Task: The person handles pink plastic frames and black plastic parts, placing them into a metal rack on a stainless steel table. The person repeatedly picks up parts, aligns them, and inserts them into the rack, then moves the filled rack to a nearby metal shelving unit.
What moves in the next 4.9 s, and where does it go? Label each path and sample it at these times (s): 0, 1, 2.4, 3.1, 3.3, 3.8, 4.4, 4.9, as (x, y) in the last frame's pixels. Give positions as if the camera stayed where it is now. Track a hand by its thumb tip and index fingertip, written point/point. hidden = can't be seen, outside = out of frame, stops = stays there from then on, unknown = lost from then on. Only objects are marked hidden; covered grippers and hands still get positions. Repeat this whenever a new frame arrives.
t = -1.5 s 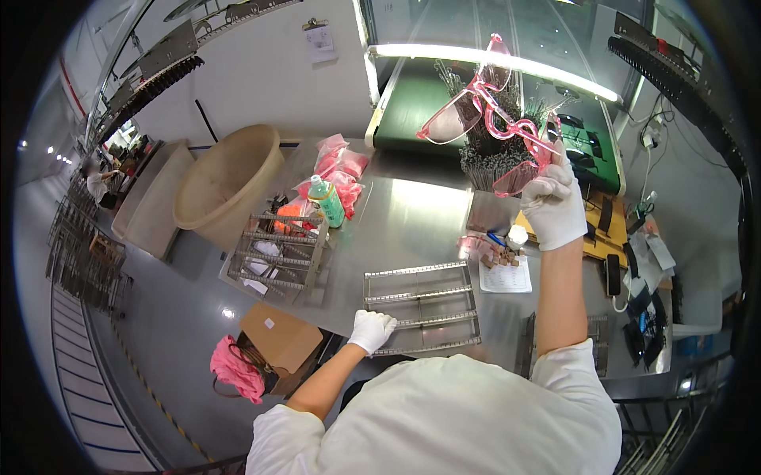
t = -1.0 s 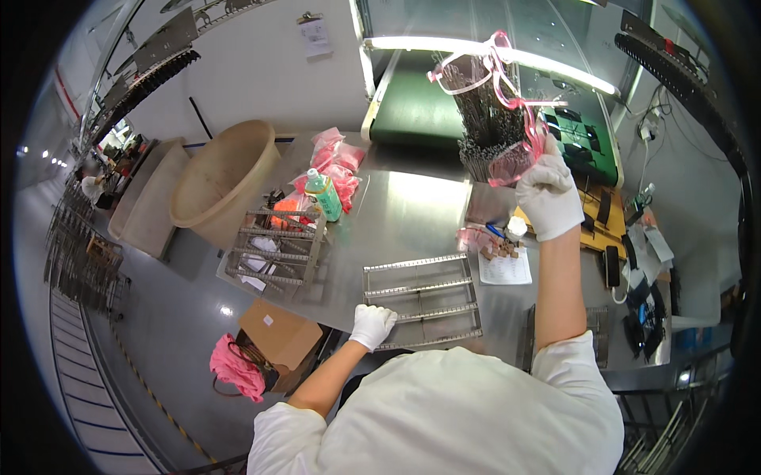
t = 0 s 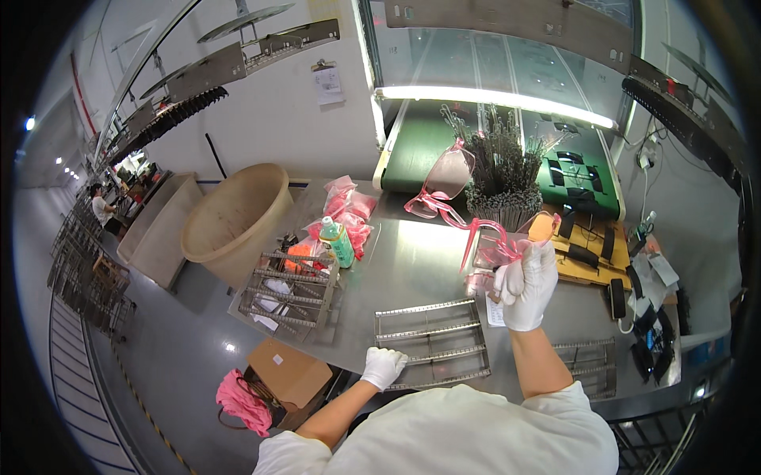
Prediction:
pink glasses frame: (511, 255) (383, 340) (371, 341) (383, 336) (379, 337) (394, 329) stops
pink sprue with glasses frame: (452, 202) (343, 345) (350, 336) hidden hidden hidden hidden hidden
black cross-and-ring lens sprue: hidden hidden hidden hidden hidden (598, 234) (601, 236) (601, 251)
black visor lens: hidden hidden hidden hidden hidden hidden (575, 257) (575, 282)
black visor lens: hidden hidden hidden hidden hidden hidden (569, 226) (562, 248)
left hand: (406, 358)/(401, 360) (362, 342)/(367, 342) (343, 339)/(352, 351) (301, 295)/(295, 280) (326, 300)/(322, 285) (451, 332)/(450, 320) (553, 390)/(551, 373) (552, 386)/(548, 376)
right hand: (538, 244)/(522, 247) (377, 329)/(364, 325) (380, 334)/(368, 324) (379, 336)/(382, 337) (370, 336)/(380, 341) (460, 312)/(458, 312) (576, 272)/(581, 252) (585, 293)/(579, 274)

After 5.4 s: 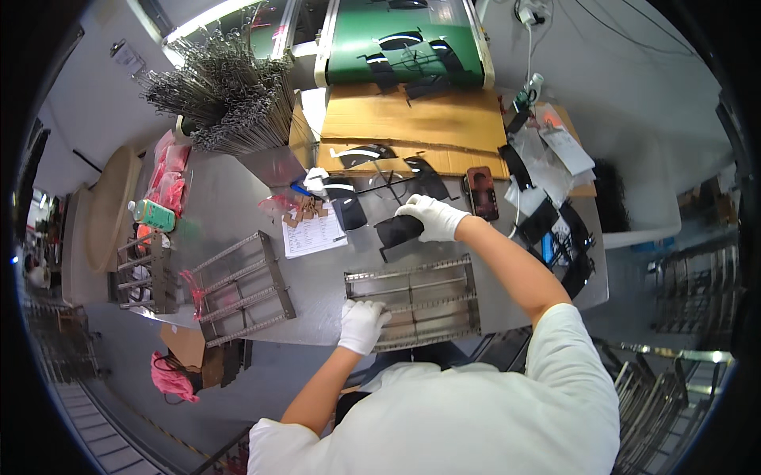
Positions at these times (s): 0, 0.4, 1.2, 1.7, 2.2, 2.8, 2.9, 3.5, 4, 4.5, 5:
black cross-and-ring lens sprue: (386, 186) (397, 275) (243, 345) (228, 370) (255, 367) (241, 389) (241, 390) (284, 393) (275, 405) (281, 397) (325, 392)
black visor lens: (398, 230) (411, 314) (395, 279) (370, 288) (360, 300) stops
black visor lens: (428, 178) (428, 210) (257, 239) (246, 274) (271, 270) (388, 283) (386, 284) (366, 299) stops
black visor lens: (366, 154) (331, 172) (164, 238) (163, 277) (178, 263) (210, 259) (212, 261) (240, 262) (385, 271) (376, 288) (374, 290)
black visor lens: (345, 203) (317, 269) (199, 343) (202, 377) (211, 371) (176, 350) (182, 351) (191, 342) (197, 287) (202, 295) (298, 286)
left hand: (389, 315)/(382, 309) (373, 263)/(373, 242) (255, 304)/(223, 242) (245, 330)/(212, 272) (256, 324)/(238, 261) (222, 336)/(248, 280) (224, 335)/(250, 282) (241, 327)/(276, 286) (215, 331)/(294, 339) (223, 324)/(298, 331) (312, 318)/(331, 363)
right hand: (423, 235)/(400, 214) (438, 302)/(405, 288) (397, 287)/(389, 265) (361, 291)/(361, 292) (346, 297)/(362, 245) (382, 286)/(376, 278) (383, 283)/(378, 280) (350, 297)/(377, 254) (374, 291)/(376, 261) (362, 286)/(381, 270) (332, 313)/(321, 275)

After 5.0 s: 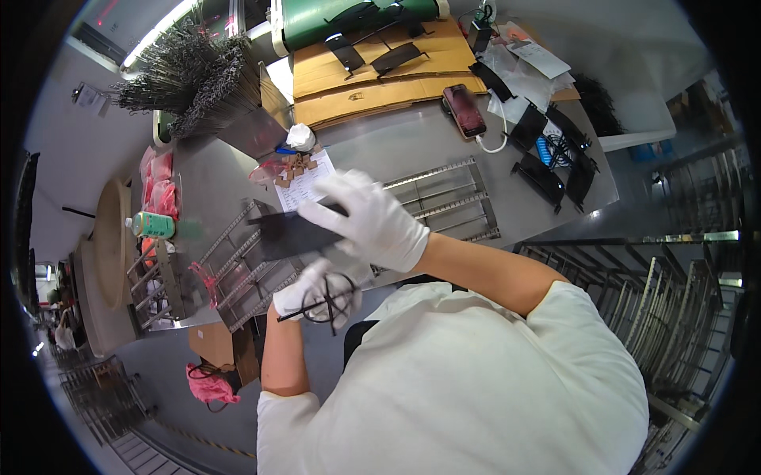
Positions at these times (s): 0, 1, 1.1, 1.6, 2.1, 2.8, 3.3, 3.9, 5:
black cross-and-ring lens sprue: (375, 38) (375, 38) (375, 38) (375, 38) (375, 51) (286, 179) (274, 209) (261, 256) (290, 296)
black visor lens: (300, 232) (387, 215) (385, 219) hidden hidden hidden (382, 225) stops
black visor lens: (396, 58) (396, 58) (396, 58) (396, 58) (391, 79) (383, 171) (406, 197) (394, 218) hidden
black visor lens: hidden (402, 25) (402, 25) (402, 25) (402, 36) (279, 98) (289, 141) (260, 189) (226, 203)
black visor lens: hidden hidden hidden (350, 21) (355, 27) (197, 209) (180, 175) (170, 227) (207, 330)
black visor lens: (345, 53) (345, 53) (345, 53) (345, 53) (347, 68) (307, 290) (243, 306) (251, 348) hidden
left hand: (318, 258)/(350, 304) (313, 143)/(306, 107) (326, 157)/(322, 123) (395, 215)/(363, 180) (408, 228)/(385, 194) (270, 171)/(284, 141) (281, 206)/(273, 169) (227, 224)/(251, 215) (286, 298)/(292, 221)
right hand: (336, 243)/(314, 198) (380, 210)/(380, 225) (377, 216)/(382, 223) (381, 175)/(391, 148) (408, 92)/(392, 69) (418, 183)/(397, 154) (402, 206)/(392, 183) (387, 221)/(384, 209) (364, 235)/(343, 202)

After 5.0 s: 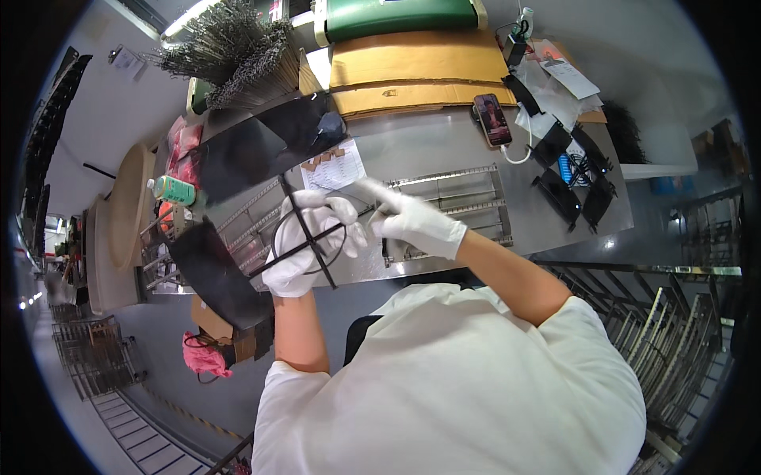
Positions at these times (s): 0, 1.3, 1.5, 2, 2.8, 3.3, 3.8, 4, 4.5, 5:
black cross-and-ring lens sprue: (310, 240) (325, 233) (325, 260) (310, 248) (357, 284) (207, 111) hidden hidden hidden hidden
black cross-and-ring lens sprue: (574, 170) (574, 170) (574, 170) (574, 170) (574, 170) (574, 170) (574, 170) (574, 170) (574, 170) (529, 133)
black visor lens: (268, 145) (318, 154) (357, 226) (423, 210) (419, 212) stops
black visor lens: (218, 273) (239, 230) (264, 190) (243, 201) (359, 235) (445, 199) (426, 214) hidden hidden hidden
black visor lens: hidden hidden hidden hidden hidden hidden hidden (554, 185) (557, 191) (537, 164)
left hand: (300, 261)/(318, 190) (296, 221)/(346, 201) (282, 241)/(364, 261) (259, 230)/(341, 247) (377, 262)/(375, 302) (254, 162)/(251, 103) (413, 155)/(419, 128) (432, 191)/(413, 157) (438, 225)/(422, 179) (437, 185)/(415, 142)
right hand: (383, 219)/(367, 187) (391, 203)/(407, 147) (379, 244)/(357, 210) (415, 206)/(413, 223) (382, 255)/(351, 204) (443, 195)/(434, 204) (409, 211)/(429, 197) (430, 198)/(451, 178) (558, 210)/(570, 188) (526, 199)/(531, 164)

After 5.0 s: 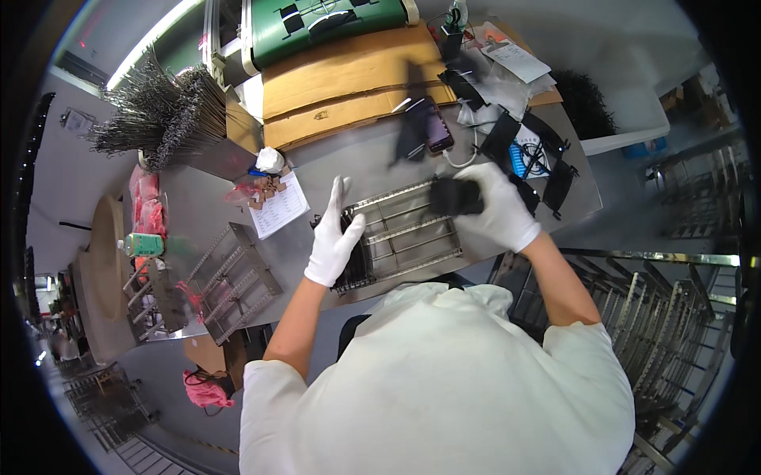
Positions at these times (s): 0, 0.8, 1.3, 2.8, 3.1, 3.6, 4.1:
black cross-and-ring lens sprue: (458, 145) (240, 230) (241, 251) (257, 274) (289, 282) (260, 316) (278, 302)
black visor lens: (455, 197) (379, 200) (372, 230) (368, 241) stops
black visor lens: hidden (247, 170) (249, 190) (378, 229) (372, 240) stops
black visor lens: hidden (158, 204) (163, 224) (211, 202) (272, 207) (393, 205) (383, 225)
black visor lens: (414, 119) (219, 319) (223, 334) (189, 318) (211, 290) (190, 272) (204, 266)
left hand: (366, 220)/(339, 178) (264, 234)/(222, 193) (256, 259)/(215, 222) (232, 270)/(258, 230) (255, 263)/(311, 250) (207, 301)/(294, 301) (220, 279)/(310, 281)
right hand: (464, 216)/(464, 180) (384, 216)/(375, 196) (360, 250)/(369, 221) (366, 240)/(374, 220) (362, 239)/(361, 182) (386, 215)/(378, 207) (371, 228)/(384, 212)

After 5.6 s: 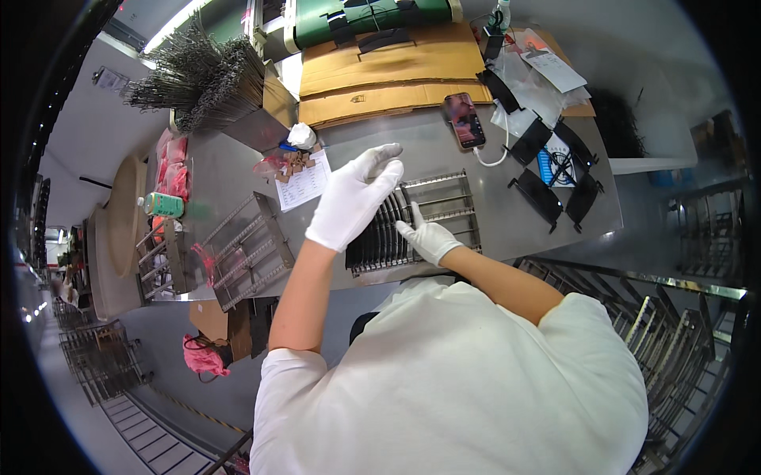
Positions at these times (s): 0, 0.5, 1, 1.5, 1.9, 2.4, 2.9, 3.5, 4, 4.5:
black cross-and-ring lens sprue: (558, 166) (558, 166) (561, 155) (324, 172) (325, 181) (275, 212) (298, 207) (271, 243) (305, 237) (332, 270)
black visor lens: (537, 196) (534, 188) (547, 183) (408, 212) (381, 206) (418, 210) (412, 223) (412, 223) (412, 223) hidden
black visor lens: hidden hidden hidden (345, 113) (320, 123) (282, 150) (318, 151) (438, 195) (420, 212) hidden
black visor lens: hidden hidden hidden (230, 150) (230, 149) (185, 176) (214, 156) (239, 153) (279, 148) (362, 219)
black visor lens: hidden hidden hidden (289, 267) (295, 277) (248, 302) (252, 289) (190, 276) (215, 262) (271, 197)
left hand: (399, 167)/(397, 151) (422, 234)/(406, 188) (419, 231)/(403, 185) (326, 166)/(334, 129) (317, 175)/(328, 140) (245, 198)/(243, 164) (315, 219)/(283, 157) (240, 250)/(283, 192) (276, 237)/(319, 186) (299, 239)/(372, 258)
right hand: (396, 228)/(417, 202) (529, 199)/(548, 175) (551, 201)/(561, 173) (439, 211)/(430, 177) (389, 224)/(381, 189) (415, 216)/(418, 202) (404, 221)/(423, 176) (433, 199)/(428, 185) (408, 214)/(426, 200) (392, 247)/(367, 211)

